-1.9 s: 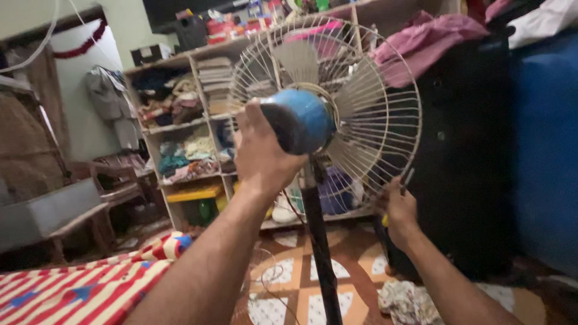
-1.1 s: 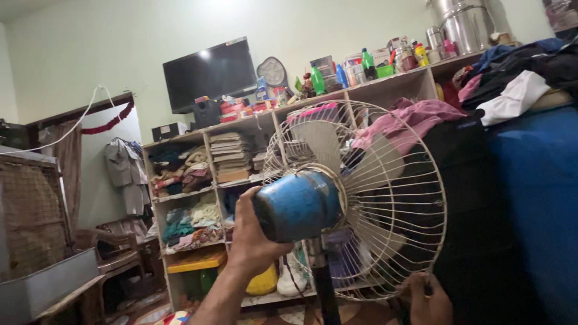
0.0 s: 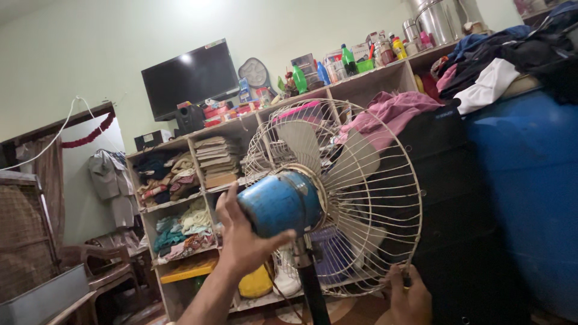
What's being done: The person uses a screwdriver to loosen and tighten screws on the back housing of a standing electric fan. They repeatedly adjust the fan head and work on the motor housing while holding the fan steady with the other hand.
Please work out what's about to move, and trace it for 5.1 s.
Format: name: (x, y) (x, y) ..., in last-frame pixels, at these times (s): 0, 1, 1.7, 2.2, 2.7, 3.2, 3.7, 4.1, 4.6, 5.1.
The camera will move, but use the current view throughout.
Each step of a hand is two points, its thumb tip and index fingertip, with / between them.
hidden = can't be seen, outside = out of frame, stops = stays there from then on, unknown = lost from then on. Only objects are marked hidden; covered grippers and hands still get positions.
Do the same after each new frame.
yellow-handled screwdriver: (406, 280) (407, 279) (415, 269) (311, 184) (319, 199) (319, 196) (326, 214) (325, 215) (323, 215) (318, 198)
left hand: (293, 232)/(230, 179) (290, 238)/(255, 184) (284, 241)/(256, 185) (286, 240)/(238, 186) (281, 250)/(243, 187) (274, 246)/(248, 184) (268, 247)/(251, 184) (272, 247)/(257, 178) (278, 240)/(251, 177) (278, 243)/(249, 173)
right hand: (395, 265)/(392, 274) (395, 265)/(390, 271) (404, 254)/(410, 252) (292, 188)/(302, 185) (299, 198)/(304, 199) (303, 200)/(303, 195) (310, 213)/(311, 207) (309, 214)/(310, 206) (303, 213)/(306, 206) (299, 196)/(305, 198)

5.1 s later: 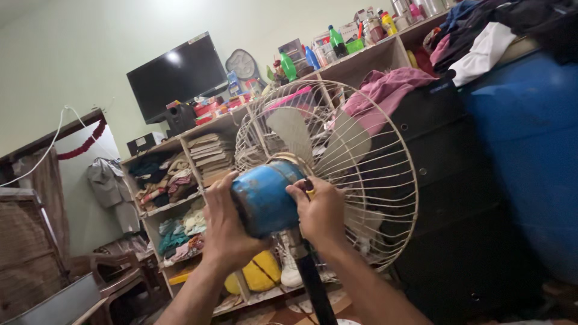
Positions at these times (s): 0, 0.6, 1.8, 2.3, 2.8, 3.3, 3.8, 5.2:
pedestal fan with blue motor housing: (291, 191) (289, 193) (290, 192) (300, 186) (278, 197) (267, 198) (248, 204) (264, 195)
yellow-handled screwdriver: (309, 189) (395, 143) (412, 141) (428, 135) (394, 146) (314, 185) (165, 180) (281, 158)
left hand: (271, 240)/(232, 169) (259, 245)/(220, 178) (267, 236)/(207, 183) (287, 227)/(205, 201) (260, 237)/(190, 223) (262, 236)/(184, 228) (265, 233)/(176, 226) (265, 224)/(192, 229)
right hand: (289, 188)/(295, 190) (358, 143)/(384, 154) (367, 151)/(401, 151) (390, 143)/(421, 145) (357, 138)/(385, 133) (311, 181)/(311, 202) (153, 181)/(162, 171) (269, 171)/(275, 170)

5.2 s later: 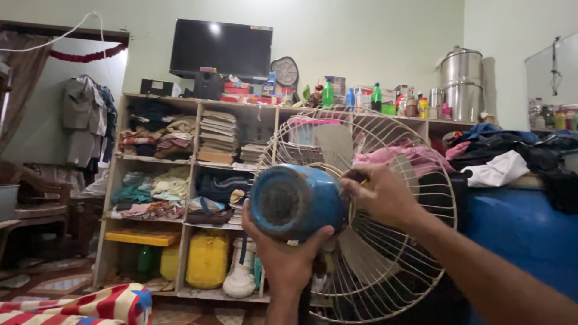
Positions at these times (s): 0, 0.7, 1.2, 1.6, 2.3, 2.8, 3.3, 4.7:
yellow-handled screwdriver: (358, 177) (355, 188) (358, 189) (359, 193) (354, 184) (446, 163) (435, 161) (425, 173)
left hand: (331, 228)/(248, 199) (329, 230)/(261, 199) (327, 229)/(261, 199) (322, 218)/(253, 188) (310, 208)/(250, 197) (318, 220)/(259, 179) (306, 225)/(256, 183) (278, 205)/(245, 187)
right hand: (343, 182)/(342, 183) (340, 194)/(346, 198) (340, 193)/(344, 194) (341, 194)/(343, 195) (336, 185)/(337, 188) (411, 155)/(441, 144) (392, 166)/(438, 167) (382, 169)/(431, 169)

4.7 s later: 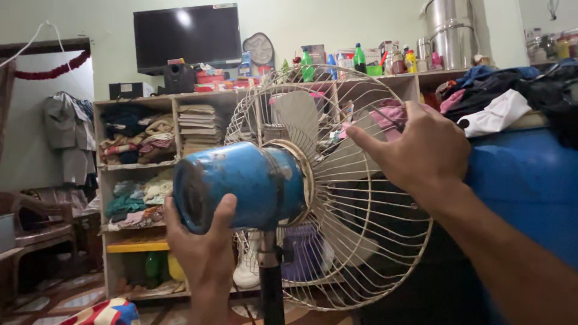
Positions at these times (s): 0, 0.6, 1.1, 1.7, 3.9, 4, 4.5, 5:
pedestal fan with blue motor housing: (289, 184) (287, 188) (276, 220) (283, 185) (279, 207) (276, 207) (288, 180) (291, 182)
yellow-handled screwdriver: (401, 128) (401, 150) outside (302, 198) hidden hidden hidden (337, 219)
left hand: (228, 195)/(194, 181) (222, 203)/(181, 187) (240, 192)/(207, 192) (240, 195)/(180, 196) (234, 201)/(211, 186) (237, 200)/(214, 187) (240, 199)/(186, 188) (237, 203)/(184, 184)
right hand: (349, 133)/(409, 123) (365, 157)/(398, 125) outside (278, 197)/(291, 167) (281, 185)/(288, 190) (277, 192)/(285, 182) (307, 220)/(309, 186) (317, 212)/(323, 176)

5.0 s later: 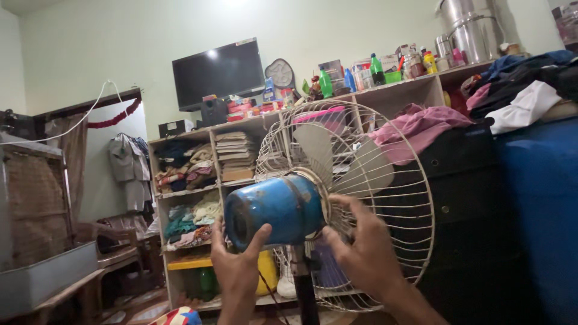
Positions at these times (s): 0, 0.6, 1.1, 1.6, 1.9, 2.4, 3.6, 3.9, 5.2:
pedestal fan with blue motor housing: (309, 206) (309, 207) (310, 204) (310, 204) (310, 205) (307, 206) (306, 206) (305, 204) (294, 203)
yellow-handled screwdriver: (348, 235) (354, 213) (352, 223) (331, 230) (329, 232) (325, 219) (315, 131) (311, 130) (299, 198)
left hand: (267, 227)/(226, 215) (267, 235)/(230, 210) (257, 229)/(234, 215) (263, 226)/(231, 210) (266, 225)/(231, 210) (266, 226)/(229, 210) (272, 219)/(237, 208) (272, 221)/(237, 210) (265, 215)/(229, 213)
right hand: (330, 230)/(334, 200) (352, 218)/(353, 212) (344, 225)/(336, 204) (329, 235)/(325, 219) (327, 235)/(323, 220) (324, 228)/(322, 214) (321, 134)/(317, 113) (327, 138)/(314, 114) (290, 203)/(310, 213)

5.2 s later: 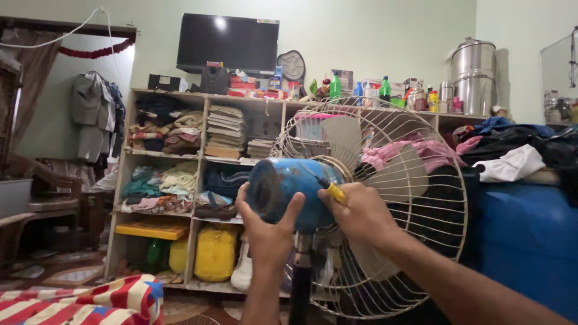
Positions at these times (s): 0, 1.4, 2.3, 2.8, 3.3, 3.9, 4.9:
yellow-handled screwdriver: (331, 188) (330, 190) (321, 213) (330, 190) (319, 210) (315, 214) (319, 207)
right hand: (322, 190)/(337, 206) (325, 198)/(331, 199) (336, 205)/(334, 199) (329, 199)/(333, 198) (334, 212)/(331, 198) (338, 210)/(332, 200) (326, 208)/(332, 200)

